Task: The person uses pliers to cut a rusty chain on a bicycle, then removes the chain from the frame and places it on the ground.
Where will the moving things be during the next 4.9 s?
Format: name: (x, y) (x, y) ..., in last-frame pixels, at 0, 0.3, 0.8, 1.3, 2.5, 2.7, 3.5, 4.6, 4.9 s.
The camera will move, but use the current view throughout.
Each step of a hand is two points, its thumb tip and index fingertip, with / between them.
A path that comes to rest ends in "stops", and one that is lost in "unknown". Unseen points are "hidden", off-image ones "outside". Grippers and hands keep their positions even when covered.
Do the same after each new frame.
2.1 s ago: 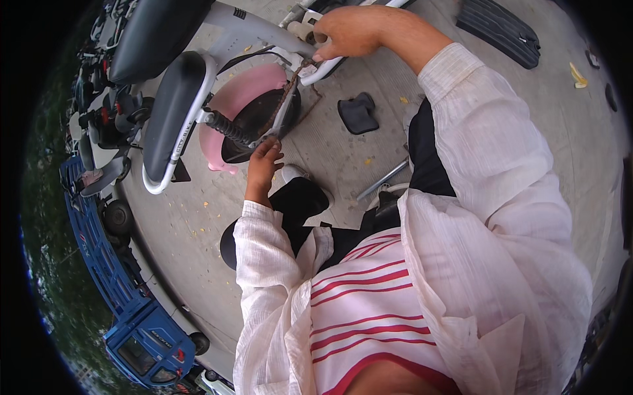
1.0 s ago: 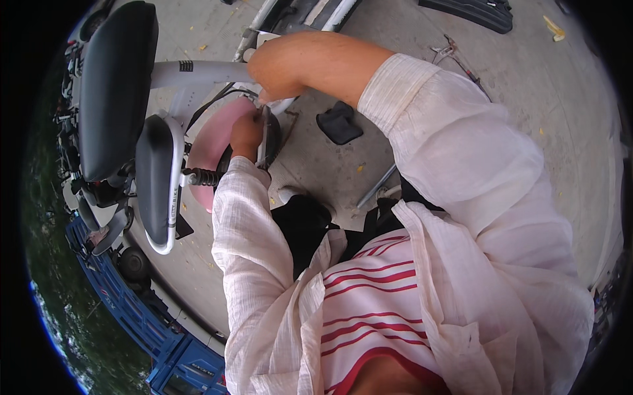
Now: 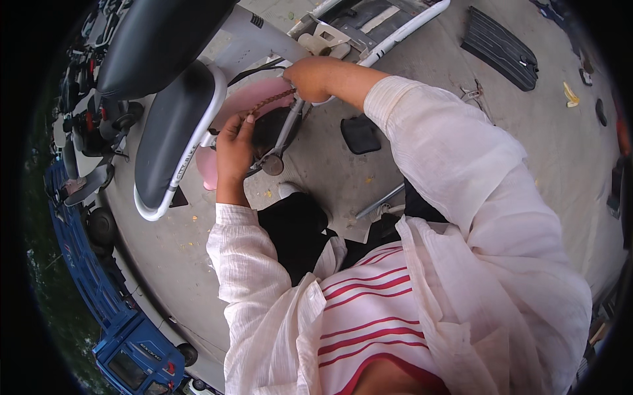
rusty bicycle chain: (272, 100) (261, 103) (277, 91) (285, 116) (301, 108) (301, 105) (298, 106) (292, 113) (292, 113)
left hand: (251, 117)/(255, 115) (252, 121)/(255, 111) (258, 124)/(253, 108) (235, 142)/(238, 127) (271, 175)/(264, 161) (271, 175)/(263, 161) (271, 176)/(262, 161) (273, 173)/(264, 158) (275, 173)/(266, 159)
right hand: (300, 94)/(295, 85) (283, 96)/(278, 92) (295, 59)/(291, 55) (320, 65)/(321, 58) (370, 80)/(372, 64) (365, 80)/(368, 64) (353, 86)/(356, 70) stops

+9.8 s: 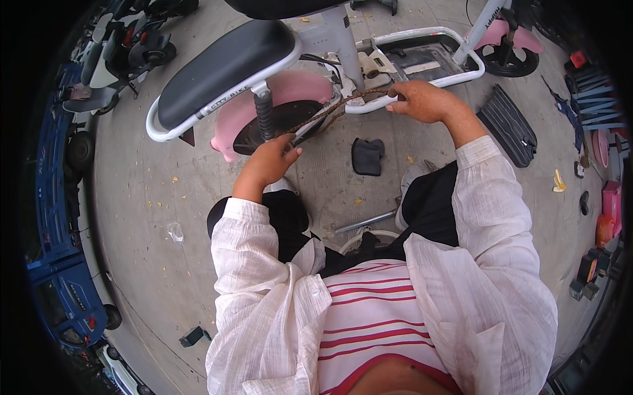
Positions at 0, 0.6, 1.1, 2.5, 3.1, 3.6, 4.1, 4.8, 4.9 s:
rusty bicycle chain: (339, 103) (339, 104) (338, 104) (329, 114) (322, 95) (332, 100) (333, 100) (340, 105) (342, 104)
left hand: (299, 151)/(293, 138) (301, 150)/(295, 137) (302, 151)/(296, 137) (126, 147)/(128, 134) (129, 146)/(130, 133) (132, 145)/(135, 132) (137, 134)/(140, 122) unknown
right hand: (391, 108)/(395, 96) (391, 108)/(395, 96) (390, 108)/(395, 96) (373, 91)/(372, 88) (363, 66)/(371, 64) (376, 71)/(382, 72) (376, 72)/(383, 68) (382, 75)/(385, 71) (383, 73)/(386, 69)

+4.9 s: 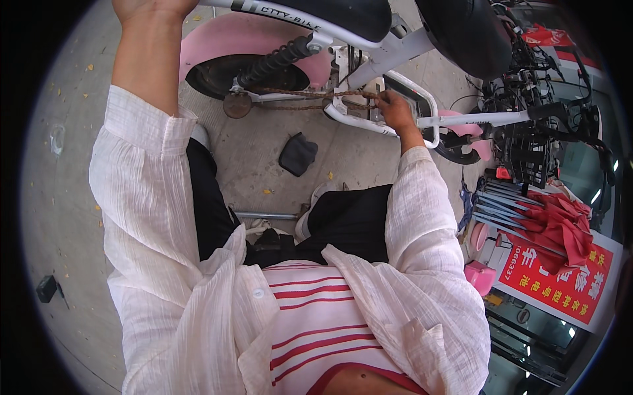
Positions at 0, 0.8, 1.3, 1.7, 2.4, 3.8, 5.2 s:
rusty bicycle chain: (316, 96) (316, 91) (314, 91) (314, 91) (318, 89) (331, 114) (327, 90)
right hand: (375, 100)/(378, 98) (376, 90)/(377, 93) (375, 88)/(374, 91) (375, 88)/(376, 89) (378, 87)/(378, 86) (361, 158)/(364, 124) (375, 98)/(375, 96)

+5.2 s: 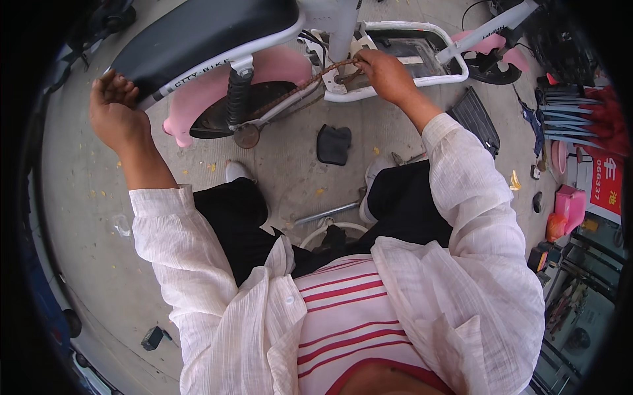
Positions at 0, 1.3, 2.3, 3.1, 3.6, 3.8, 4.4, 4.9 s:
rusty bicycle chain: (309, 83) (316, 115) (301, 93) (274, 108) (276, 92) (277, 93) (277, 90) (279, 88)
left hand: (96, 88)/(115, 71) (196, 114)/(221, 111) (229, 131)/(239, 125) (229, 135)/(231, 132) (229, 130)/(229, 123) (231, 130)/(231, 123) (221, 127)/(222, 122) (229, 129)/(231, 123)
right hand: (358, 64)/(358, 61) (392, 101)/(397, 89) (327, 157)/(326, 145) (292, 105)/(285, 98) (295, 86)/(293, 81) (298, 85)/(297, 79) (297, 85)/(299, 79) (318, 76)/(323, 69)

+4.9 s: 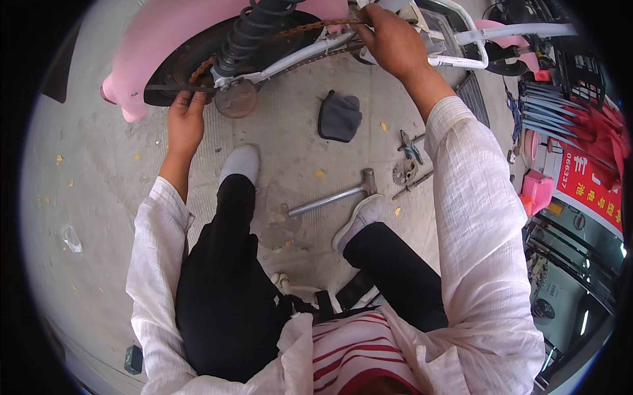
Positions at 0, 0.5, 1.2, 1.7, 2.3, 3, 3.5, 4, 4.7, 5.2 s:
rusty bicycle chain: (295, 31) (302, 26) (310, 38) (304, 41) (303, 43) (300, 45) (302, 44) (297, 46) (299, 50) (290, 50)
left hand: (202, 89)/(204, 82) (207, 89)/(213, 86) (172, 97)/(178, 93) (171, 106)/(177, 103) (174, 108)/(181, 102) (175, 109)/(183, 102) (176, 109)/(184, 103) (178, 111)/(185, 104) (185, 111)/(192, 108) (182, 111)/(190, 108)
right hand: (362, 25)/(369, 19) (393, 19)/(398, 16) (393, 36)/(386, 35) (368, 42)/(365, 39) (369, 41)/(365, 41) (366, 41)/(367, 42) (369, 43)/(366, 42) (376, 47)/(373, 48) (402, 157)/(405, 163) (395, 125)/(397, 117)

